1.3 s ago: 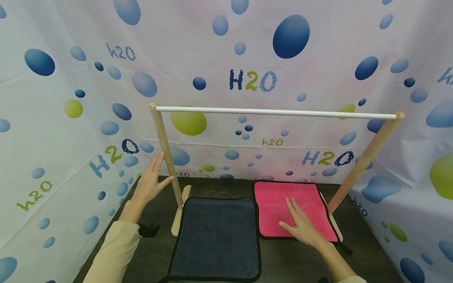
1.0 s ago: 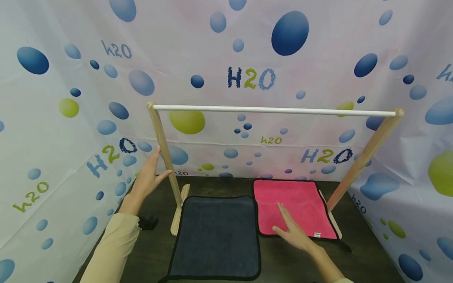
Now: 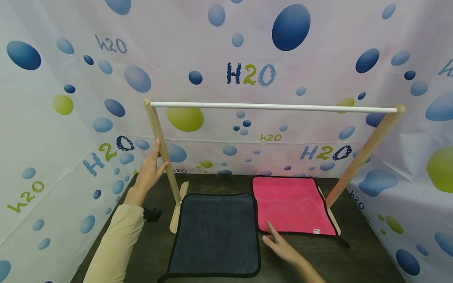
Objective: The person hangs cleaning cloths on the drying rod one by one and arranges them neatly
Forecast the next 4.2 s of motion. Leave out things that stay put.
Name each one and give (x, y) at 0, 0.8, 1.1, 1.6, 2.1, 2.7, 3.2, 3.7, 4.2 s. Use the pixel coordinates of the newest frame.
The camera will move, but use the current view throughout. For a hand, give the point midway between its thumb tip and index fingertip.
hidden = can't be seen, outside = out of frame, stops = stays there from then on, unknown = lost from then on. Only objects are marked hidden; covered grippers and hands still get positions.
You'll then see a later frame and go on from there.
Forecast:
dark gray cloth with blue backing: (216, 233) (216, 233) (216, 233) (215, 233) (212, 233) (213, 231) (228, 218) (241, 199) (236, 176)
right hand: (266, 230) (255, 234) (251, 235) (247, 233) (244, 224) (235, 205) (237, 189) (243, 171) (240, 147)

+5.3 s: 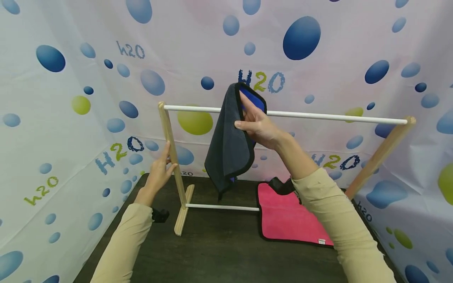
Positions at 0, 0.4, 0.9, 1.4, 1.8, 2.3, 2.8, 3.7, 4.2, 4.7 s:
dark gray cloth with blue backing: (229, 138) (228, 114) (235, 114) (233, 118) stops
left hand: (172, 153) (172, 153) (173, 154) (173, 154) (172, 154) (171, 154) (182, 162) (197, 159) (200, 146) (200, 141)
right hand: (234, 105) (234, 75) (247, 69) (249, 75) (250, 77) stops

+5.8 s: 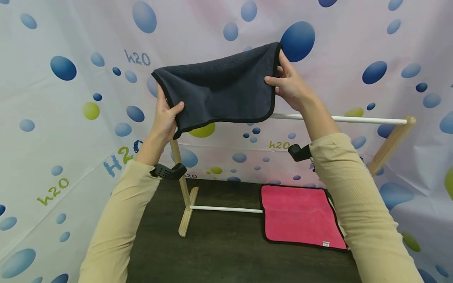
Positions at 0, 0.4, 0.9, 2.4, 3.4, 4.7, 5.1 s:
dark gray cloth with blue backing: (220, 86) (222, 103) (221, 123) (224, 131) stops
left hand: (171, 88) (173, 90) (172, 101) (173, 114) (173, 134) (171, 155) (170, 158)
right hand: (268, 59) (265, 80) (264, 106) (273, 120) (276, 136) (278, 158) (284, 166)

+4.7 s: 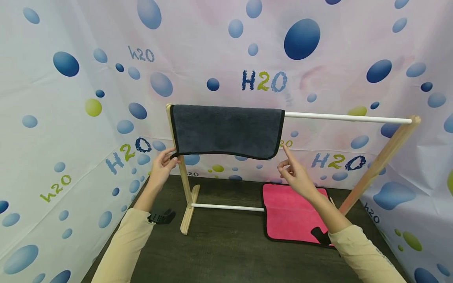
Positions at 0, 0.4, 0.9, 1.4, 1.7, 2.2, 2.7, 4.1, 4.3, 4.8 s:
left hand: (174, 153) (173, 156) (177, 159) (179, 160) (180, 163) (182, 166) stops
right hand: (281, 156) (288, 164) (293, 175) (300, 186) (304, 191) (311, 196) (319, 204) (340, 224) stops

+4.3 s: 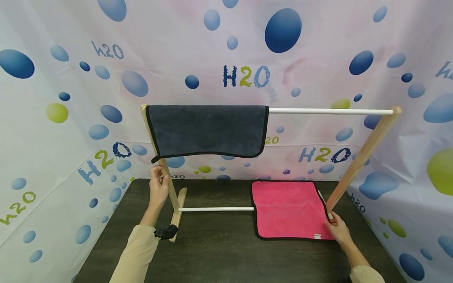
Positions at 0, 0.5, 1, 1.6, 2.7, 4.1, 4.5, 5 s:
pink cloth with black trim: (290, 209) (290, 209) (290, 209) (290, 209) (287, 209) (296, 196) (302, 189) (307, 179)
right hand: (330, 217) (330, 216) (331, 219) (326, 214) (319, 205) (310, 171) (314, 163) (319, 152)

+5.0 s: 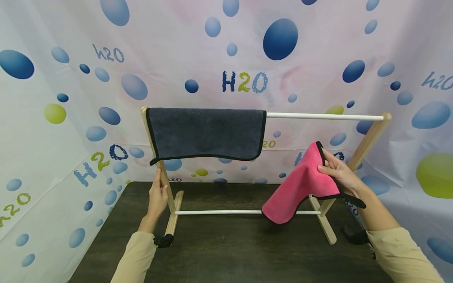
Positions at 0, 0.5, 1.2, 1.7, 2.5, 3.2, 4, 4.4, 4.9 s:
pink cloth with black trim: (303, 182) (305, 171) (305, 154) (312, 122) (314, 121) (313, 126) stops
left hand: (161, 177) (161, 177) (161, 177) (161, 178) (161, 177) (161, 177) (162, 180) (178, 186) (227, 186)
right hand: (315, 156) (317, 147) (321, 127) (331, 87) (335, 83) (331, 86) stops

